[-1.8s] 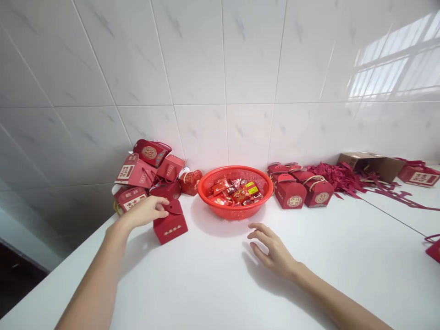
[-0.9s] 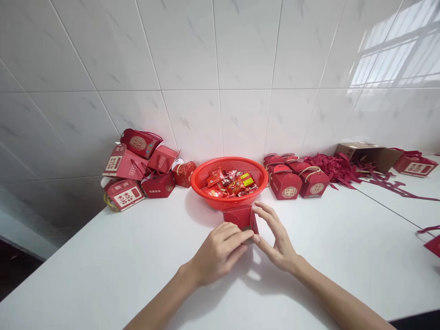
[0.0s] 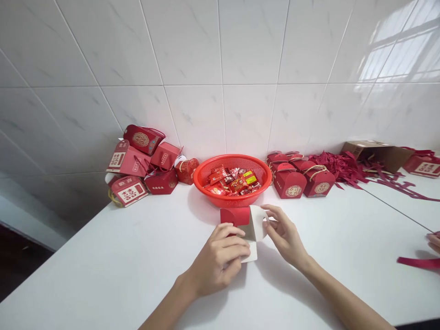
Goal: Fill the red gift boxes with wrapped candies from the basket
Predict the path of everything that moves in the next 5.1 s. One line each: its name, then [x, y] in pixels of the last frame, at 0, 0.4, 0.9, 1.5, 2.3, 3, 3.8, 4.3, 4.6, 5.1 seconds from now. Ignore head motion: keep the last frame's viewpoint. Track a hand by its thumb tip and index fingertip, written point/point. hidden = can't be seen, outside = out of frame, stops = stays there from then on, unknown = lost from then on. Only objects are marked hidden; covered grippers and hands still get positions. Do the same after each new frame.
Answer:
dark red gift box with round gold emblem: [241, 229] [241, 235] [236, 238] [243, 244] [242, 241] [243, 246] stops
left hand: [239, 253]/[252, 258] [232, 245]/[242, 227] [234, 251]/[229, 209] [243, 264]/[238, 213] [229, 217]/[229, 206] [216, 197]/[220, 196] [239, 197]/[238, 193] [239, 195]/[238, 192] [236, 187]/[238, 181] [233, 182]/[234, 172]
right hand: [264, 220]/[259, 213] [262, 223]/[254, 220] [255, 226]/[250, 222] [258, 230]/[249, 214] [267, 218]/[255, 215] [272, 211]/[261, 213] [275, 211]/[265, 215] [272, 213]/[264, 219] stops

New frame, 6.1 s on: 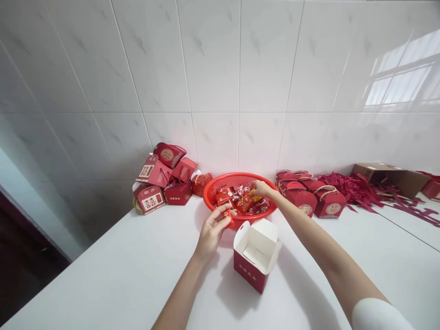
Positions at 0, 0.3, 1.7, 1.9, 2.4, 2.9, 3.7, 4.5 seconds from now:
small orange-red wrapped candy: [229, 214] [232, 222] [234, 228] stops
left hand: [233, 216]/[231, 205] [237, 223]/[236, 211] [241, 229]/[239, 216] stops

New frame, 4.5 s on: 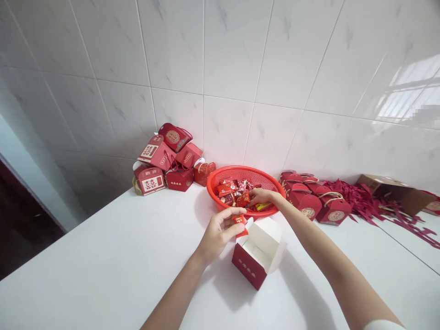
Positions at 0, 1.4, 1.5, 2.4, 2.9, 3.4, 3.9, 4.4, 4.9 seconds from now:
small orange-red wrapped candy: [239, 224] [247, 227] [248, 228] [249, 227] [253, 242] [254, 258] hidden hidden hidden
red snack packet with yellow label: hidden [296, 225] [298, 230] [300, 241] [296, 235] [291, 235] [265, 218] [260, 227] [259, 236]
dark maroon wrapped candy: hidden [269, 211] [269, 216] [260, 258] [260, 258] hidden hidden hidden hidden
left hand: [247, 225]/[246, 213] [253, 229]/[251, 214] [254, 231]/[252, 214] [252, 231]/[254, 216] [249, 238]/[261, 235] [244, 238]/[255, 215] [246, 239]/[255, 216] [259, 233]/[261, 221] [254, 234]/[259, 222]

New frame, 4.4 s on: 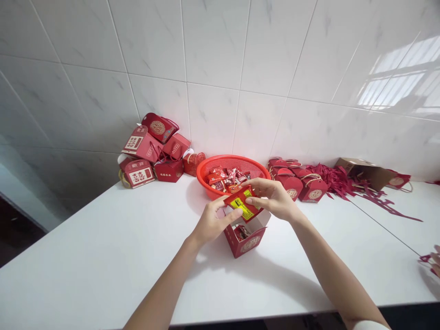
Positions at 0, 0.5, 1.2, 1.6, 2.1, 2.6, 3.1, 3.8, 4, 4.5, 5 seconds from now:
red snack packet with yellow label: [243, 204] [242, 210] [246, 196] [247, 200] [245, 203] [246, 205] [248, 206] [245, 199] [250, 201] [240, 201] [251, 195]
left hand: [243, 209]/[245, 200] [238, 210]/[243, 200] [244, 213]/[233, 182] [247, 216]/[238, 189] [241, 204]/[243, 195] [240, 204]/[241, 197] [242, 208]/[243, 200] [241, 207]/[243, 200] [245, 213]/[247, 203] [236, 202]/[238, 198] [230, 206]/[236, 206]
right hand: [245, 200]/[241, 187] [253, 197]/[247, 192] [261, 195]/[263, 184] [266, 195]/[262, 189] [264, 197]/[268, 195] [266, 193]/[265, 195] [267, 195]/[267, 196] [266, 195]/[262, 194] [266, 196]/[262, 195] [249, 213]/[247, 204] [266, 197]/[262, 193]

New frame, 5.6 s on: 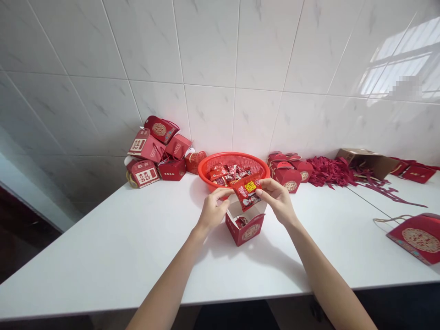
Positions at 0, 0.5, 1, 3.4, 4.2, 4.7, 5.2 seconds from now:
red snack packet with yellow label: [247, 192] [246, 203] [243, 214] [244, 217] [244, 217] hidden hidden
right hand: [257, 190]/[256, 187] [251, 195]/[249, 192] [242, 203]/[241, 208] unknown

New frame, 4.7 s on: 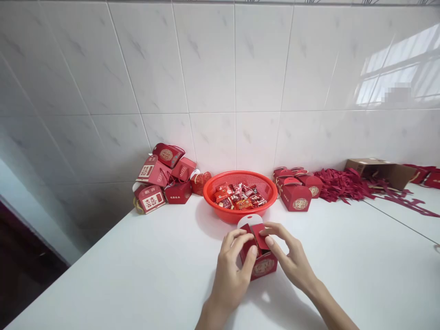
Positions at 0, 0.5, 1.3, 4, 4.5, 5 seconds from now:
dark red gift box with round gold emblem: [258, 251] [257, 252] [285, 263] [319, 194] stops
pink-red gift box with double-happiness label: [154, 172] [154, 172] [154, 172] hidden [138, 173] [194, 203]
left hand: [251, 246]/[255, 238] [250, 243]/[238, 216] [266, 268]/[269, 253] unknown
right hand: [267, 237]/[261, 228] [266, 240]/[260, 232] [290, 263]/[289, 238] [288, 218]/[288, 211] [287, 220]/[286, 214] [276, 218]/[272, 207]

